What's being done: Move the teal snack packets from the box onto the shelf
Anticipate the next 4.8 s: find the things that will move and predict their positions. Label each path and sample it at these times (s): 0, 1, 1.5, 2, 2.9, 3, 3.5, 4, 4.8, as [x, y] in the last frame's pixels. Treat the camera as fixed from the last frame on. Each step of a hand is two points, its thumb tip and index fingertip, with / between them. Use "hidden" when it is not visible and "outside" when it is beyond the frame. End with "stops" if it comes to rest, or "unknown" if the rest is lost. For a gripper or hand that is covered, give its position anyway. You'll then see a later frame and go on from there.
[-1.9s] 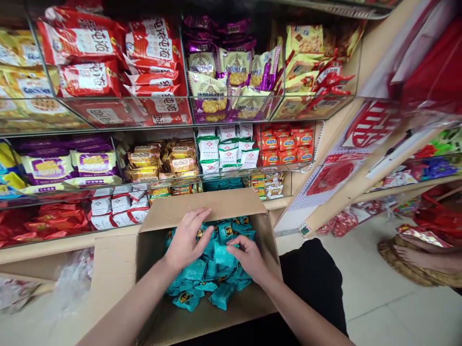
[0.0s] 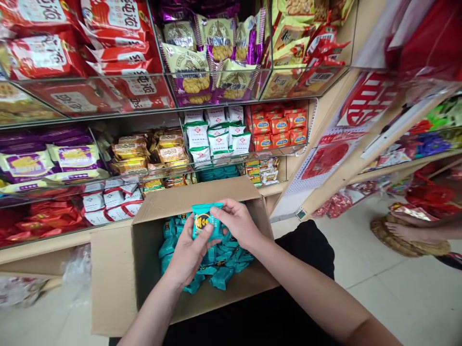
teal snack packet: [207, 221] [224, 180] hidden hidden hidden hidden hidden hidden hidden
teal snack packet: hidden hidden hidden hidden hidden hidden hidden [197, 270] [203, 205]
open cardboard box: [202, 255] [205, 246] [201, 240] [202, 237] [209, 256] [210, 257] [197, 256] stops
left hand: [207, 221]/[207, 211] [212, 217]/[214, 196] [212, 213]/[212, 196] [211, 212]/[212, 196] [212, 217]/[211, 198] [211, 217]/[211, 199] [208, 205]/[218, 182] [202, 183]/[211, 175] [196, 196]/[196, 208]
right hand: [212, 209]/[212, 211] [234, 180]/[228, 180] [223, 180]/[223, 177] unknown

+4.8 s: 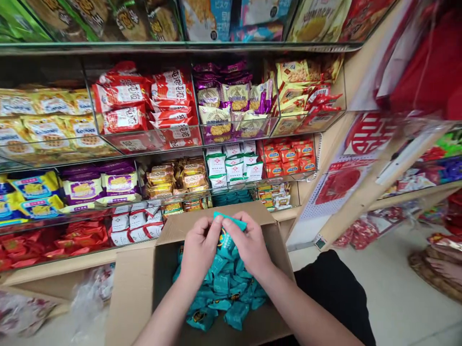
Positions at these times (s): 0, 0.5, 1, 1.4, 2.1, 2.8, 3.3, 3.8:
teal snack packet: [229, 227] [221, 232] [220, 235] [225, 227] [241, 203] [238, 209] hidden hidden
open cardboard box: [219, 281] [219, 281] [219, 281] [219, 281] [220, 266] [218, 261] [218, 259] [218, 256]
left hand: [224, 219]/[222, 230] [203, 219]/[211, 227] [199, 214]/[201, 230] [203, 215]/[207, 231] [232, 236]/[235, 219] stops
right hand: [227, 220]/[230, 227] [231, 213]/[233, 229] [233, 215]/[237, 230] [233, 229]/[229, 228] [249, 207]/[246, 202] [239, 214]/[240, 205] [243, 217]/[244, 215] [241, 215]/[241, 215]

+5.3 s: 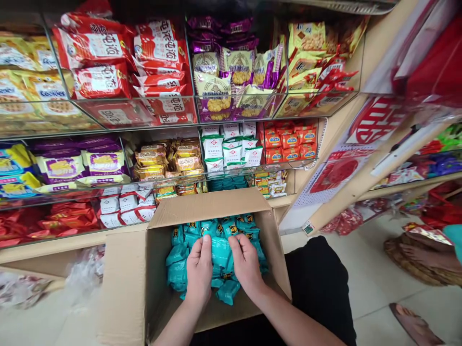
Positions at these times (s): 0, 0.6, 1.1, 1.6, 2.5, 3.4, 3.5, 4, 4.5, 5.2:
teal snack packet: [221, 253] [226, 242] [258, 211] [240, 188] hidden hidden hidden hidden hidden hidden
open cardboard box: [214, 264] [214, 264] [214, 264] [215, 246] [211, 234] [213, 225] [212, 225] [213, 227] [211, 227] [226, 227]
left hand: [211, 239]/[212, 249] [214, 230]/[216, 217] [231, 227]/[232, 203] [226, 223]/[228, 205] [225, 220]/[227, 204] [224, 219]/[226, 204] [223, 220]/[226, 204] [223, 219]/[225, 204] [222, 219]/[225, 203] [226, 211]/[226, 199]
right hand: [232, 238]/[231, 249] [238, 233]/[235, 232] [266, 211]/[267, 205] [246, 191]/[245, 187] [241, 192]/[241, 195] [238, 202]/[232, 204] [234, 203]/[227, 203] [238, 202]/[234, 204] [241, 197]/[240, 199] [282, 205]/[276, 201]

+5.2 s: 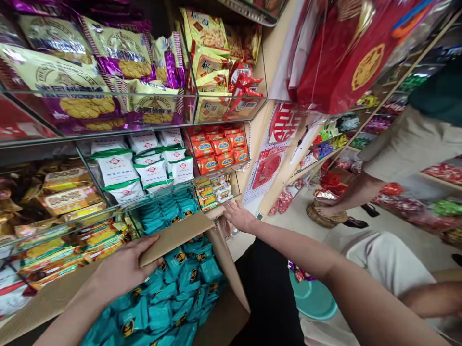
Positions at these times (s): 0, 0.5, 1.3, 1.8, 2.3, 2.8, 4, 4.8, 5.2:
teal snack packet: hidden [182, 283] [163, 320] [166, 323] [206, 239] [177, 215] hidden hidden hidden
open cardboard box: [148, 293] outside outside outside outside [133, 327] [134, 316] [133, 322] [137, 336]
left hand: [157, 255]/[158, 234] outside [140, 317]/[150, 329] [143, 318]/[147, 335] [159, 270]/[160, 236] [163, 269]/[163, 241] [159, 267]/[162, 241] [164, 261]/[163, 234] [161, 265]/[160, 240]
right hand: [228, 216]/[222, 213] [194, 296]/[182, 289] [179, 282]/[180, 301] [185, 279]/[184, 297] [212, 243]/[210, 223] [183, 217]/[178, 210] [171, 231]/[171, 219] [186, 294]/[190, 285] [173, 278]/[171, 256]

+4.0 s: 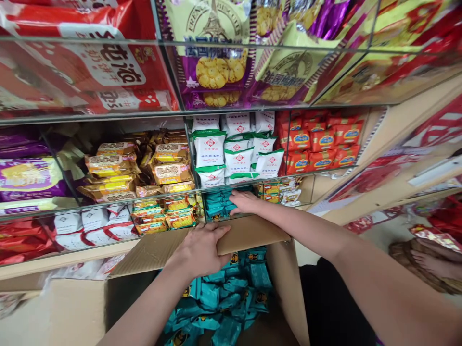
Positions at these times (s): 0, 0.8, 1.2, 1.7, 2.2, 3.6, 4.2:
teal snack packet: hidden hidden hidden [251, 289] [267, 326] [246, 199] hidden
open cardboard box: [206, 293] [203, 296] [205, 311] [209, 335] [209, 335] [207, 314] [206, 304]
left hand: [229, 255]/[230, 227] [234, 251]/[231, 220] [232, 255]/[230, 226] [235, 275]/[237, 246] [256, 308]/[254, 321] [234, 256]/[236, 229] [232, 257]/[236, 229]
right hand: [231, 215]/[232, 203] [259, 303]/[259, 292] [229, 262]/[229, 240] [244, 299]/[250, 282] [281, 297]/[280, 314] [254, 205]/[248, 198] [248, 207]/[246, 203]

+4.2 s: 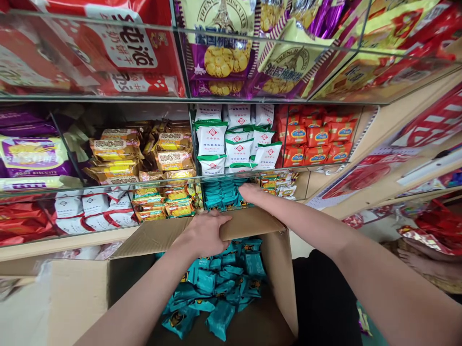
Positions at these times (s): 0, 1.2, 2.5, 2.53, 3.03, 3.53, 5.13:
teal snack packet: hidden hidden [230, 294] [233, 292] [241, 312] [272, 257] hidden
open cardboard box: [202, 283] [204, 289] outside outside outside outside [197, 254]
left hand: [228, 242]/[232, 218] [229, 243]/[233, 218] [225, 279]/[223, 271] [226, 280]/[223, 272] [222, 284]/[221, 289] [222, 260]/[223, 229] [211, 249]/[215, 218]
right hand: [244, 199]/[243, 196] [240, 199]/[236, 199] [247, 275]/[245, 273] [250, 271]/[247, 274] [258, 271]/[263, 290] [283, 274]/[281, 246] unknown

